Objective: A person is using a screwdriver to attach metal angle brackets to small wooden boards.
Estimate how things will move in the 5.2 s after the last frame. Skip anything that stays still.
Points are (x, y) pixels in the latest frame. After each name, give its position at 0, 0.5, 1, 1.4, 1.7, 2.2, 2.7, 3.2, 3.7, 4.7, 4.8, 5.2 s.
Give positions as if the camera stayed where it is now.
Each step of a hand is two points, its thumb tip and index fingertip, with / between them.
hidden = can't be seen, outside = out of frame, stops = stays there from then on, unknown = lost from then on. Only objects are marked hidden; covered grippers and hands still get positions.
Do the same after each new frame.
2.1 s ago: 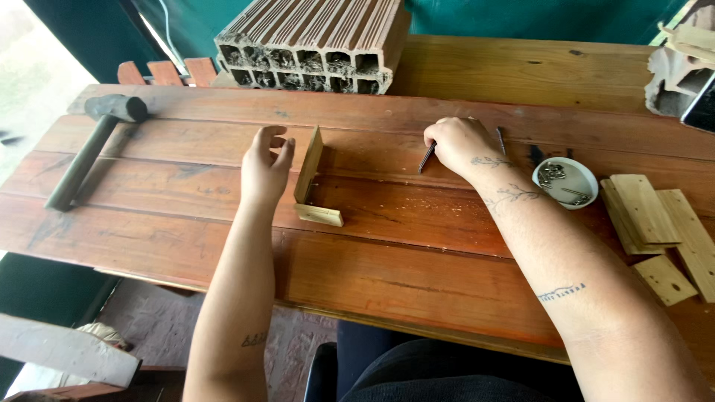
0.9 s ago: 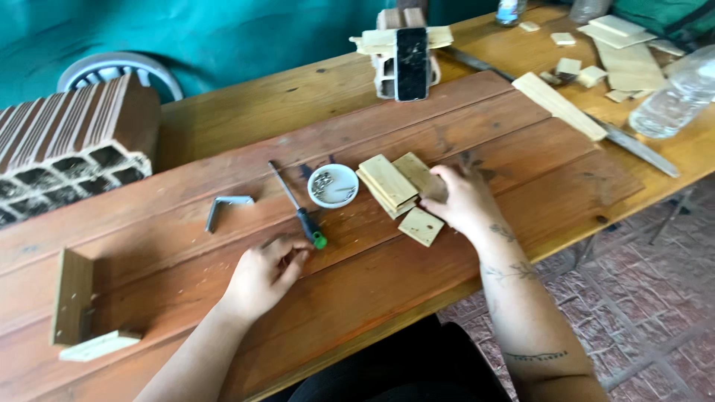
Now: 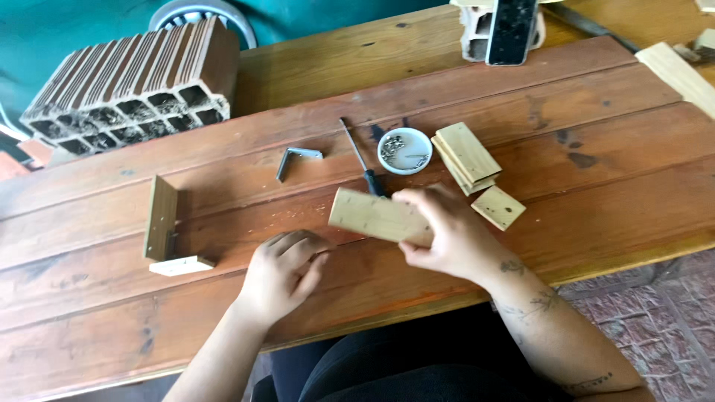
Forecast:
long wooden board with drilled holes: (382, 218) (342, 252) (353, 248) (343, 247) (344, 246) (344, 244) (331, 225) (327, 221) (329, 213) (327, 215) (330, 220) (335, 225)
left hand: (329, 253)/(333, 247) (293, 264)/(291, 256) (293, 256)/(290, 240) (295, 255)/(292, 239) (292, 255)/(287, 237) (302, 277)/(294, 230) (315, 280)/(297, 245) (333, 269)/(300, 230) (319, 272)/(290, 222) (330, 279)/(308, 239) (331, 281)/(315, 243) (330, 267)/(326, 249)
right hand: (406, 244)/(397, 199) (350, 279)/(341, 229) (372, 279)/(371, 240) (363, 263)/(363, 226) (363, 287)/(367, 241) (380, 255)/(361, 220) (353, 205)/(334, 184) (348, 199)/(337, 186) (352, 199)/(335, 172) (343, 189)/(331, 175) (341, 190)/(331, 180) (336, 198)/(334, 192)

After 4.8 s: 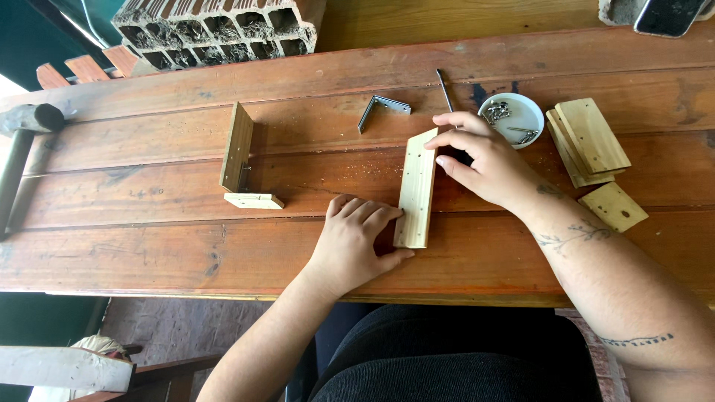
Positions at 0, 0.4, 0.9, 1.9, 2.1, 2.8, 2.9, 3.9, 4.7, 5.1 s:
long wooden board with drilled holes: (417, 190) (419, 195) (421, 196) (422, 196) (422, 197) (422, 200) (422, 200) (436, 208) (444, 195) (434, 185)
small square wooden board: (614, 208) (614, 208) (614, 208) (614, 208) (614, 208) (626, 211) (620, 215) (501, 202) (499, 202) (449, 208)
left hand: (406, 254)/(398, 212) (408, 239)/(407, 219) (401, 237)/(409, 220) (404, 225)/(443, 205) (410, 224)/(446, 202) (414, 228)/(449, 202) (416, 228)/(449, 202) (444, 232)/(446, 191) (458, 222)/(459, 180) (432, 235)/(437, 184)
right hand: (438, 159)/(429, 147) (425, 167)/(425, 160) (434, 177)/(418, 172) (604, 178)/(585, 174) (672, 182)/(649, 179) (594, 222)/(621, 183) (590, 229)/(611, 189) (488, 221)/(494, 172) (484, 218)/(495, 174) (441, 230)/(444, 182)

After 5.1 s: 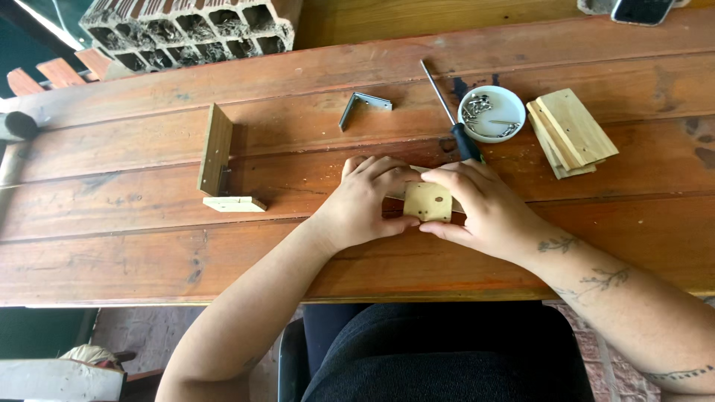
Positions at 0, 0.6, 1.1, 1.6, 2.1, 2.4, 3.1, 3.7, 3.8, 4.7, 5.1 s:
long wooden board with drilled holes: (416, 179) (491, 215) (534, 181) (549, 177) stops
small square wooden board: (428, 202) (387, 208) (384, 187) (384, 185) (381, 186) (381, 186) (405, 172) stops
metal angle bracket: hidden hidden hidden hidden (354, 102) (360, 90) (429, 159) (426, 174) (425, 175) stops
left hand: (415, 229)/(418, 177) (380, 230)/(374, 192) (378, 206)/(371, 171) (380, 203)/(371, 168) (380, 208)/(367, 167) (380, 208)/(368, 168) (394, 196)/(391, 152) (401, 194)/(401, 154) (400, 194)/(399, 157) (400, 193)/(393, 172) (399, 195)/(395, 175)
right hand: (424, 223)/(423, 176) (501, 252)/(516, 209) (529, 215)/(546, 196) (398, 110)/(396, 112) (366, 98)/(368, 94) (383, 74)/(379, 80) (433, 159)/(432, 151) (429, 177)/(431, 165) (432, 181)/(431, 167) (429, 187)/(426, 174) (429, 190)/(425, 177)

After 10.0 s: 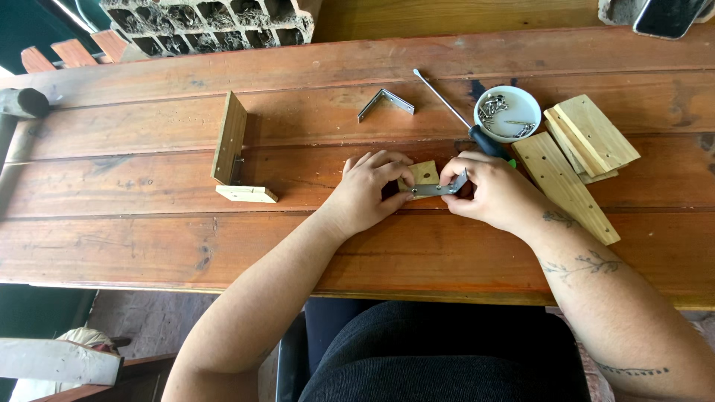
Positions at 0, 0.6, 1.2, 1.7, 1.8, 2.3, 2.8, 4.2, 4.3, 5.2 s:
small square wooden board: (421, 178) (420, 178) (419, 178) (421, 176) (419, 178) (420, 177) (421, 175) (400, 189) stops
small metal screw: hidden hidden hidden hidden hidden hidden (442, 134) (405, 191) (405, 191) hidden
right hand: (447, 197)/(446, 185) (447, 201)/(447, 187) (446, 201)/(447, 184) (539, 135)/(536, 122) (529, 118)/(525, 113) (483, 122)/(483, 120) (449, 139)/(445, 127) (411, 189)/(423, 189) (413, 187)/(423, 190) (411, 187)/(420, 182)

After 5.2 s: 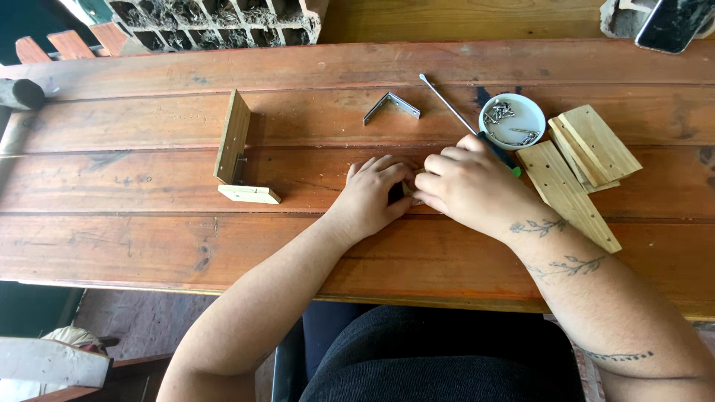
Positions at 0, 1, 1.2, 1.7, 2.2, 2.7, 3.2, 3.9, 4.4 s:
small square wooden board: (408, 192) (428, 182) stops
screwdriver with green and black handle: (475, 133) (501, 80) (519, 46) (454, 99) (447, 107) (445, 112) stops
right hand: (419, 191)/(428, 187) (516, 71)/(531, 52) outside (450, 67)/(463, 28) (435, 78)/(461, 42) (416, 95)/(446, 18) (414, 100)/(442, 26) (422, 105)/(437, 11) (417, 97)/(439, 26)

